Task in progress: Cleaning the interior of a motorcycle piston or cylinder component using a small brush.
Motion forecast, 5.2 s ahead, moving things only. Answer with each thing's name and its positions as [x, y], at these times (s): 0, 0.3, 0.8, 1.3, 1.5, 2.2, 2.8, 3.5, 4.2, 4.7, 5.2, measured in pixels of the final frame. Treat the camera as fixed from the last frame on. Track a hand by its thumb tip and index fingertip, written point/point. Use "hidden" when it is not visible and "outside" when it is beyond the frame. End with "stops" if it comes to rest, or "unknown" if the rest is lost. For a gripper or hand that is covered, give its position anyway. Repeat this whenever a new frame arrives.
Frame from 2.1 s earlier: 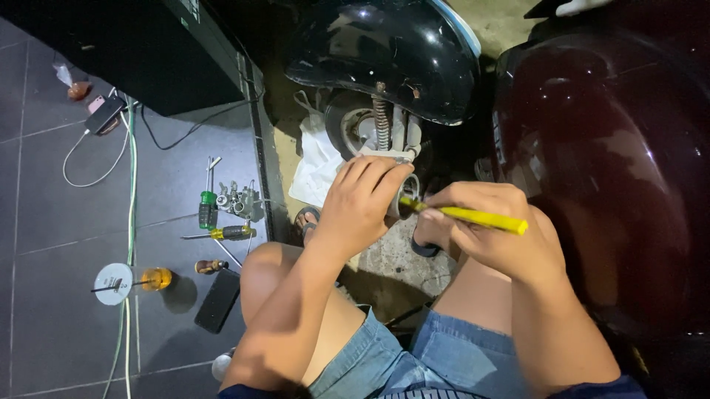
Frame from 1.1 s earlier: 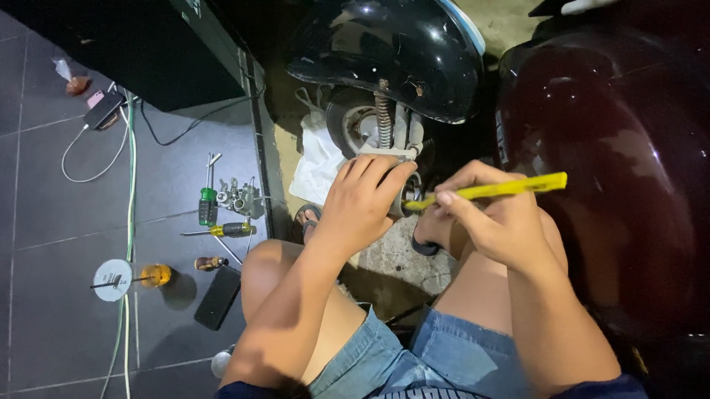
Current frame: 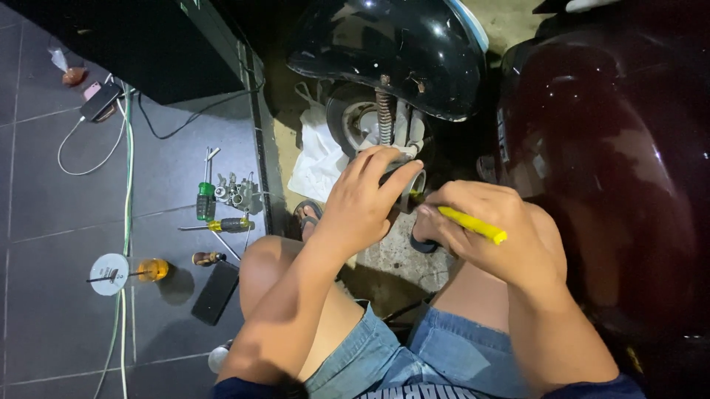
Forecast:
gray metal cylindrical housing: [404, 186] [401, 186] [404, 187] [403, 182] [401, 182] [407, 193] stops
yellow toothbrush: [459, 217] [495, 198] [488, 201] [492, 171] [493, 169] [488, 185] [487, 169] [493, 174] [489, 186] [486, 210] [470, 201]
left hand: [384, 184]/[420, 161] [396, 172]/[406, 147] [385, 180]/[410, 152] [412, 188]/[406, 150] [415, 205]/[404, 151] [408, 186]/[419, 161] [405, 190]/[415, 159] [417, 204]/[421, 171] [422, 192]/[419, 164] [402, 209]/[422, 170] [414, 214]/[424, 164]
right hand: [428, 209]/[429, 210] [446, 198]/[446, 199] [437, 203]/[435, 205] [459, 162]/[463, 179] [453, 170]/[461, 185] [442, 192]/[444, 202] [448, 175]/[453, 189] [449, 185]/[455, 194] [441, 198]/[444, 202] [439, 209]/[436, 203] [432, 204]/[431, 200]

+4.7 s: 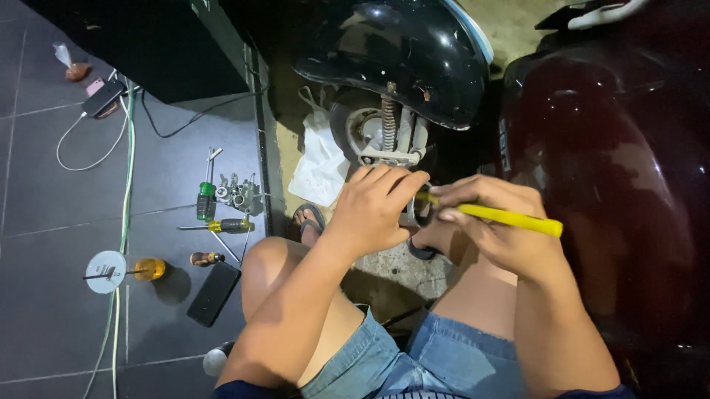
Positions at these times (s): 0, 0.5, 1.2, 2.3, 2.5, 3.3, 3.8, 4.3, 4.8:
gray metal cylindrical housing: [413, 204] [410, 200] [409, 202] [406, 206] [413, 219] [410, 219] [412, 223] [404, 220] [394, 217]
yellow toothbrush: [488, 214] [472, 206] [463, 217] [490, 230] [497, 237] [473, 221] [473, 217] [472, 220] [476, 226]
left hand: [404, 212]/[426, 173] [416, 216]/[428, 168] [414, 226]/[429, 171] [422, 242]/[425, 168] [408, 255]/[427, 193] [417, 254]/[429, 195] [416, 258]/[429, 201] [393, 240]/[427, 200] [379, 198]/[414, 191]
right hand: [442, 212]/[440, 206] [435, 207]/[435, 203] [426, 213]/[425, 212] [442, 224]/[443, 223] [448, 249]/[445, 236] [437, 230]/[430, 218] [431, 230]/[425, 225] [425, 227]/[424, 222] [424, 222]/[428, 220]

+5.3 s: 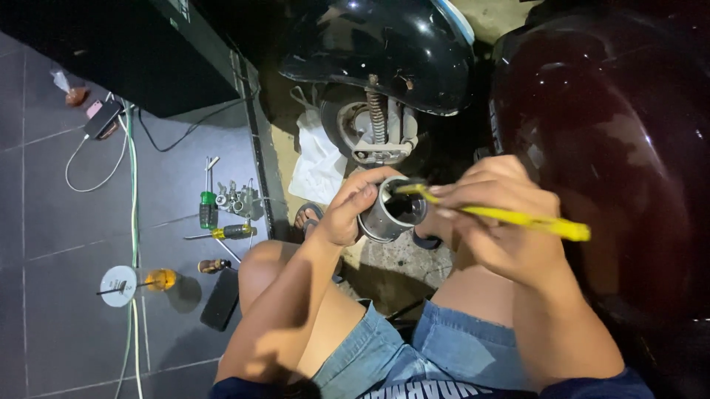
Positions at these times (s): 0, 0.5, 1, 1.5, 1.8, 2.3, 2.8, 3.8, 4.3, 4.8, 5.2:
gray metal cylindrical housing: [392, 209] [390, 207] [388, 194] [374, 183] [368, 186] [372, 180] [354, 178] [382, 170] [388, 175] [382, 173] [382, 172]
yellow toothbrush: [488, 213] [485, 206] [515, 211] [477, 156] [468, 152] [441, 146] [426, 140] [447, 153] [476, 136] stops
left hand: [375, 190]/[408, 187] [369, 193]/[404, 180] [370, 202]/[403, 153] [359, 174]/[373, 144] [350, 174]/[372, 141] [341, 162]/[374, 138] [336, 168]/[356, 137] [362, 158]/[391, 132] [371, 163]/[398, 137] [361, 160]/[391, 135] [363, 157]/[392, 133]
right hand: [450, 220]/[442, 207] [442, 211]/[449, 198] [466, 205]/[483, 193] [455, 160]/[461, 153] [452, 157]/[458, 150] [438, 150]/[441, 135] [424, 145]/[428, 109] [445, 160]/[453, 145] [475, 140]/[482, 125] [464, 143]/[471, 129] [469, 141]/[476, 125]

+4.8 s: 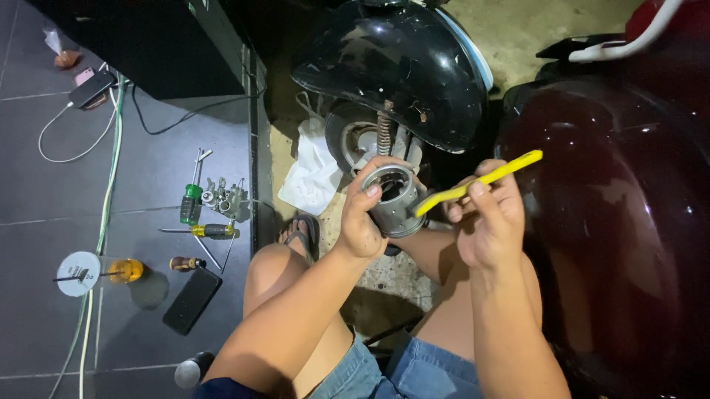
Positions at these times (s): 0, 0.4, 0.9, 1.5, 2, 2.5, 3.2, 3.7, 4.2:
yellow toothbrush: [479, 183] [483, 180] [493, 180] [486, 190] [469, 196] [465, 198] [475, 184] stops
right hand: [476, 185]/[484, 172] [481, 184]/[489, 169] [488, 186]/[500, 170] [476, 199]/[490, 180] [460, 206]/[472, 186] [456, 210]/[468, 188] [473, 187]/[480, 171] stops

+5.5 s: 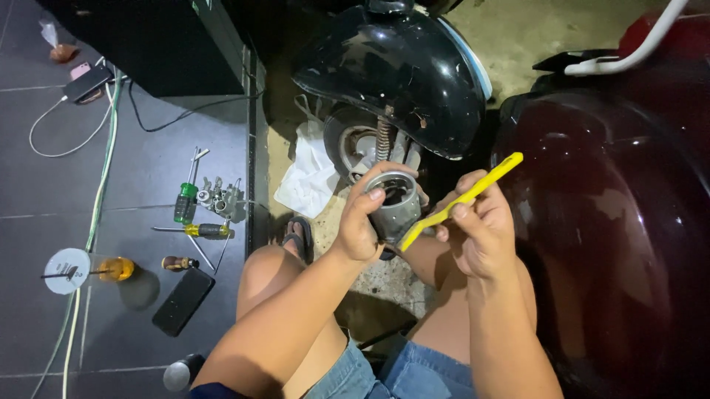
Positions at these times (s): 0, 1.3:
gray metal cylindrical housing: [394, 206] [408, 203]
yellow toothbrush: [461, 201] [491, 196]
left hand: [380, 192]/[415, 171] [400, 193]/[422, 172]
right hand: [460, 207]/[466, 189] [481, 201]/[495, 183]

